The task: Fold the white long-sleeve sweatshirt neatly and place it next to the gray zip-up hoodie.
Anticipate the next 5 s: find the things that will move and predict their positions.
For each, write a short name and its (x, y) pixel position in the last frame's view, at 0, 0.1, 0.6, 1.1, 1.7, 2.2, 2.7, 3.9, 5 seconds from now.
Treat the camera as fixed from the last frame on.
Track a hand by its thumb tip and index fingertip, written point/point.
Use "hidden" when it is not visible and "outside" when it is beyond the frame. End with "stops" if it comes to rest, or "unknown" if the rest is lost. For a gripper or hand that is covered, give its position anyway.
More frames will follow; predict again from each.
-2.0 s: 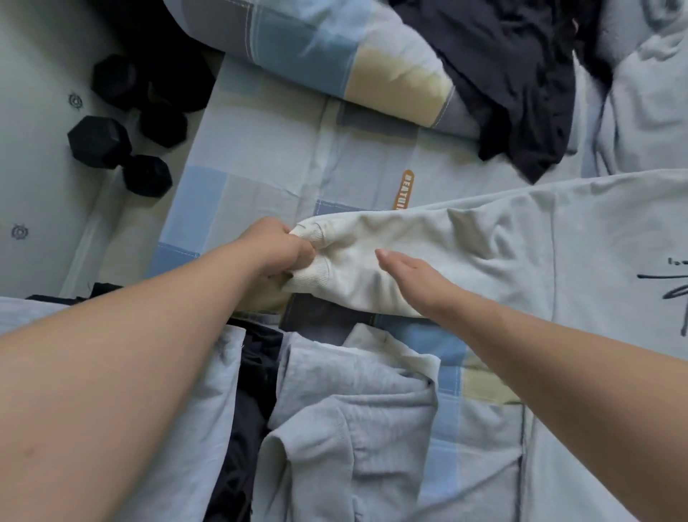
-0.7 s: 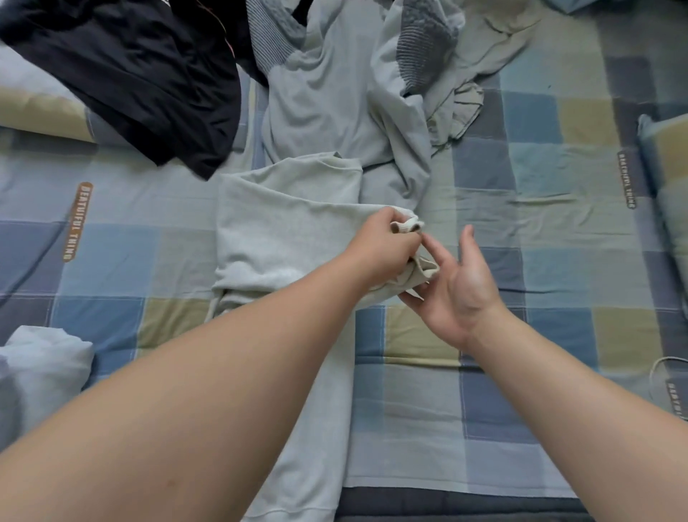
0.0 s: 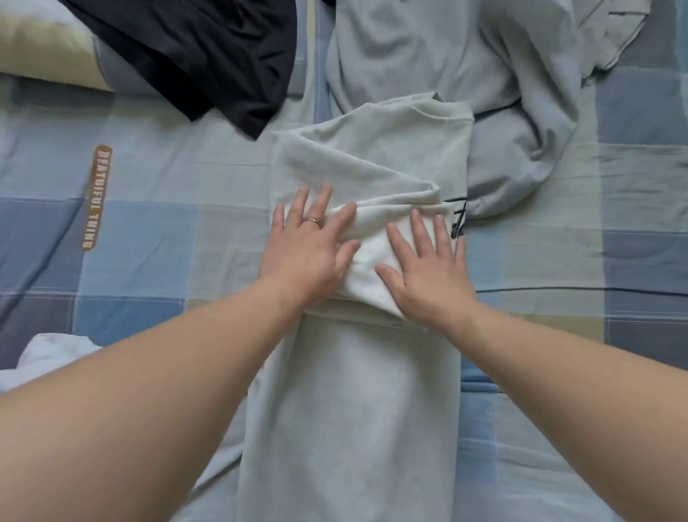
white long-sleeve sweatshirt: (363, 323) (364, 315) (365, 308) (359, 348) (349, 420) (352, 476) outside (364, 441) (362, 401)
left hand: (355, 242)/(351, 203) (360, 249)/(354, 207) (357, 250)/(352, 203) (336, 415)/(328, 365) (294, 520)/(229, 483) outside outside (297, 312)/(312, 310) (307, 361)/(260, 314)
right hand: (380, 262)/(392, 220) (380, 265)/(395, 222) (384, 266)/(397, 221) (382, 403)/(400, 355) (392, 519)/(450, 488) outside outside (446, 317)/(450, 307) (410, 376)/(461, 333)

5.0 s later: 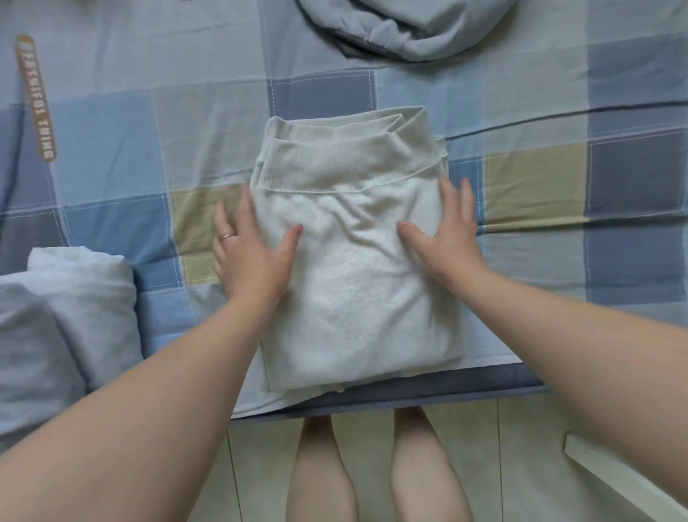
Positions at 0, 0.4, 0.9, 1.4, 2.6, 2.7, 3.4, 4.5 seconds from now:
white long-sleeve sweatshirt: (357, 253) (357, 245) (345, 44) (352, 231) (355, 251) (355, 246) (356, 225) (96, 307)
left hand: (299, 224)/(244, 188) (289, 227)/(272, 241) outside (283, 272)/(252, 271) (329, 248)/(322, 201) (328, 248)/(320, 202) (299, 230)/(250, 231) outside
right hand: (399, 224)/(444, 177) (416, 243)/(419, 241) outside (431, 257)/(441, 277) (367, 252)/(376, 197) (367, 252)/(378, 197) (406, 237)/(422, 221) outside

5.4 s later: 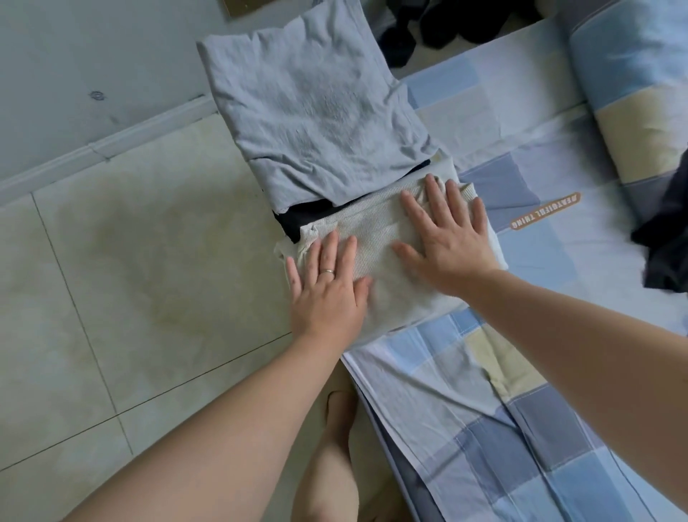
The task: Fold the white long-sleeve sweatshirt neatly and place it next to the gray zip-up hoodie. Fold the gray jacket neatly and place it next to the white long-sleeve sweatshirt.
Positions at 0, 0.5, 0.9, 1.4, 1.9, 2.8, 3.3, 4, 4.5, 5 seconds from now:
white long-sleeve sweatshirt: (387, 258) (458, 247) stops
left hand: (364, 275)/(347, 236) (633, 349)/(628, 289) outside outside (684, 433)/outside unknown
right hand: (396, 240)/(407, 191) outside outside outside outside unknown

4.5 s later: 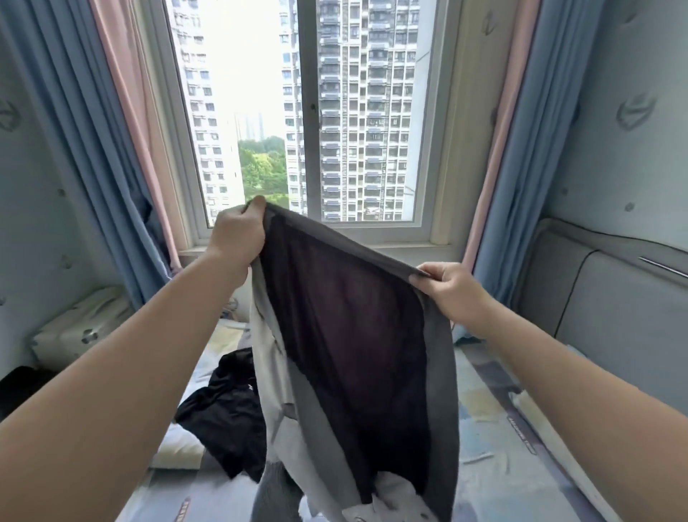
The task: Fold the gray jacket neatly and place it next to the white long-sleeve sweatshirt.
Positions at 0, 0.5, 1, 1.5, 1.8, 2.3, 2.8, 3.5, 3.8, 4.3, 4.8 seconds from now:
gray zip-up jacket: (355, 377) (476, 404) (448, 374) (422, 404) (436, 409) (417, 453) (425, 503) (425, 519) outside (416, 516) (391, 493)
left hand: (265, 192)/(272, 219) (481, 304)/(469, 306) (413, 201)/(423, 217) (466, 287)/(447, 303) (423, 313)/(411, 325) (394, 303)/(406, 316) (404, 367)/(409, 382) (422, 439)/(403, 400) (452, 470)/(455, 424) (426, 407)/(411, 428) (350, 364)/(331, 385)
right hand: (410, 280)/(406, 292) (458, 255)/(459, 273) (539, 329)/(532, 334) (479, 260)/(474, 268) (473, 263)/(464, 270) (425, 385)/(422, 394) (443, 417)/(437, 426) (451, 434)/(448, 455) (457, 426)/(440, 440) (434, 491)/(423, 457) (437, 493)/(443, 497)

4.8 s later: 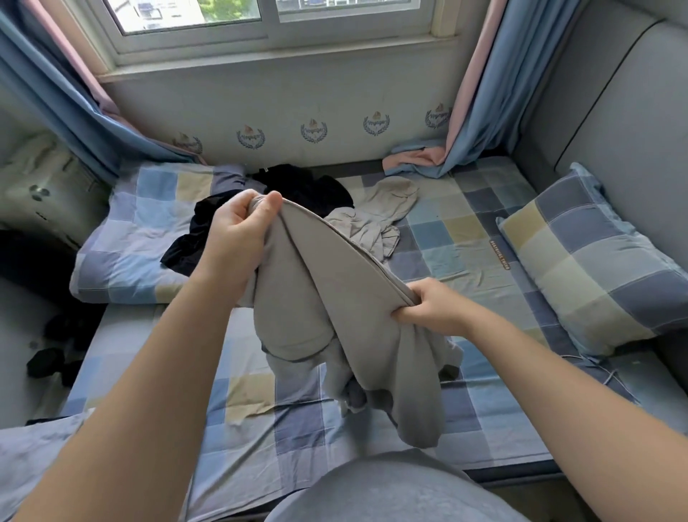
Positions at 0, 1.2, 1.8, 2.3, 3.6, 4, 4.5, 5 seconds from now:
gray zip-up jacket: (349, 317) (343, 345) (381, 339) (437, 327) (420, 328) (370, 329) (366, 317) (414, 322)
left hand: (280, 192)/(256, 221) (353, 213)/(363, 239) (320, 246)/(310, 260) (393, 279)/(388, 292) (366, 293)/(375, 297) (395, 233)/(402, 248) (330, 286)/(329, 297) (339, 269)/(358, 271)
right hand: (393, 317)/(400, 319) (356, 339)/(359, 329) (411, 226)/(410, 249) (459, 209)/(443, 225) (453, 221)/(435, 234) (396, 280)/(403, 235) (399, 236)/(386, 244) (452, 268)/(455, 270)

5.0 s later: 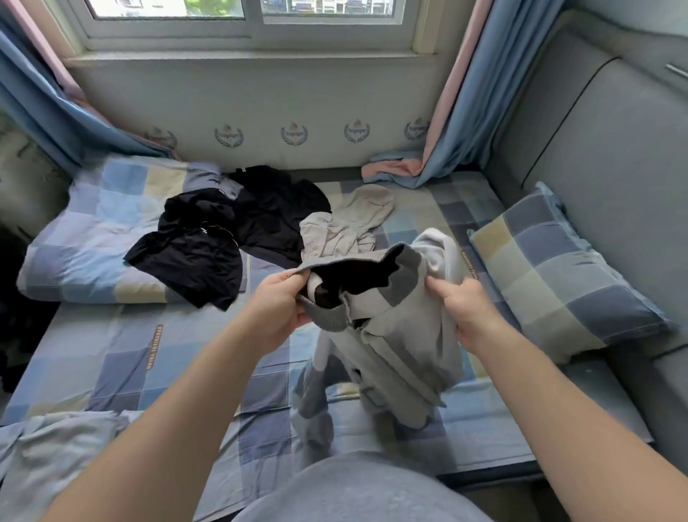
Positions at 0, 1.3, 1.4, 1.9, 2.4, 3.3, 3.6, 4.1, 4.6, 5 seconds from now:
gray zip-up jacket: (382, 328) (254, 294) (235, 273) (164, 368) (197, 511) outside (321, 371) (322, 345) (322, 360) (322, 374)
left hand: (308, 273)/(327, 276) (117, 176)/(119, 181) (105, 142)/(82, 147) (48, 239)/(25, 230) outside (139, 341)/(105, 395) (225, 265)/(215, 280) (279, 270)/(273, 266) (322, 390)/(315, 372) (308, 494)/(302, 441)
right hand: (420, 275)/(423, 278) (335, 161)/(319, 170) (320, 133)/(299, 142) (312, 211)/(297, 207) (418, 270)/(415, 303) (495, 294)/(502, 303) (396, 248)/(403, 256) (347, 262)/(352, 253) (366, 372)/(366, 349) (377, 466)/(363, 424)

